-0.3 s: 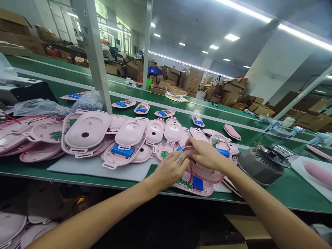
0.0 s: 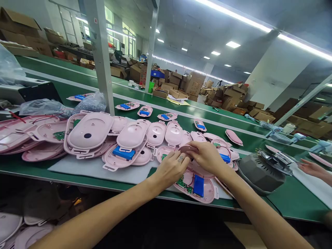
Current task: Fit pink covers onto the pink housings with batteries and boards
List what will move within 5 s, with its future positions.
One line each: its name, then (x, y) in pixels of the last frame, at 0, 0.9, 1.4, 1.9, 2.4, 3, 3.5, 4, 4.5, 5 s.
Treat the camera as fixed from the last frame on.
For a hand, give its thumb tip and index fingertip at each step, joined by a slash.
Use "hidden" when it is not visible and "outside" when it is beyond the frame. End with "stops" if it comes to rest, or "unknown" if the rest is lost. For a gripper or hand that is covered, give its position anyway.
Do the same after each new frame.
pink cover with red wires: (190, 154) (194, 157) (184, 156) (186, 158) (189, 159) (181, 161) (179, 160) (180, 161) (181, 154) (186, 154)
left hand: (183, 162)/(187, 162) (185, 161)/(185, 163) (181, 158)/(180, 151) unknown
right hand: (191, 152)/(187, 150) (201, 152)/(195, 150) (185, 156)/(185, 151) (245, 151)/(241, 153) (262, 156)/(260, 156) (185, 156)/(187, 159) (184, 156)/(186, 160) (182, 157)/(185, 158) (185, 152)/(186, 149) (259, 147)/(250, 148)

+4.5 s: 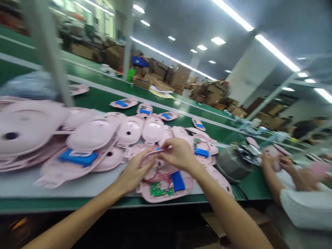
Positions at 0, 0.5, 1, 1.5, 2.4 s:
pink cover with red wires: (158, 156) (164, 156) (165, 157) (173, 159) (165, 158)
left hand: (157, 161)/(158, 154) (160, 157)/(157, 152) (159, 160)/(158, 155) (165, 158)/(166, 150) (156, 168)/(161, 155)
right hand: (162, 154)/(165, 150) (236, 144)/(228, 145) (231, 144)/(231, 145) (168, 168)/(164, 168) (158, 168)/(167, 169)

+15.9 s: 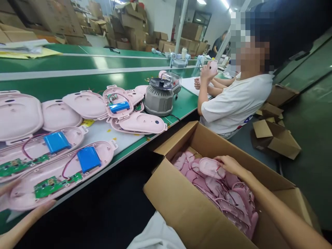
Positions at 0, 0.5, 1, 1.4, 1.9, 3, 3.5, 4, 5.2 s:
pink cover with red wires: (212, 167) (211, 143) (86, 146) (31, 157) (40, 156) (17, 166) (25, 164) (33, 162) hidden
pink housing with battery and board: hidden (72, 178) (60, 187) stops
right hand: (219, 164)/(215, 162) (210, 147)/(210, 143) (86, 141)/(95, 130) (31, 155)/(58, 123) (51, 151)/(81, 121) (16, 168)/(28, 160) (148, 90)/(149, 95) (139, 89)/(139, 89) (139, 95)/(137, 98)

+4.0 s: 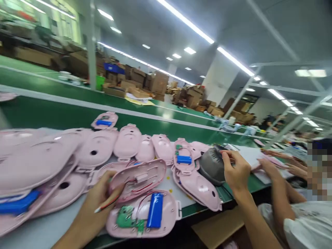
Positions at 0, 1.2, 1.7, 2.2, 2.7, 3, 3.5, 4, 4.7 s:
pink cover with red wires: (138, 180) hidden hidden (137, 180) (129, 188) (129, 190) (132, 183) (134, 182) (136, 179)
small yellow tape strip: hidden hidden hidden (197, 157) hidden hidden hidden hidden (123, 184)
right hand: (223, 153)/(220, 151) (213, 153)/(208, 154) (214, 150)/(211, 151) (197, 158)/(196, 163) (128, 183)/(131, 184) (129, 181)/(137, 171) (189, 157)/(189, 160) (223, 157)/(221, 158) (124, 197)/(127, 202)

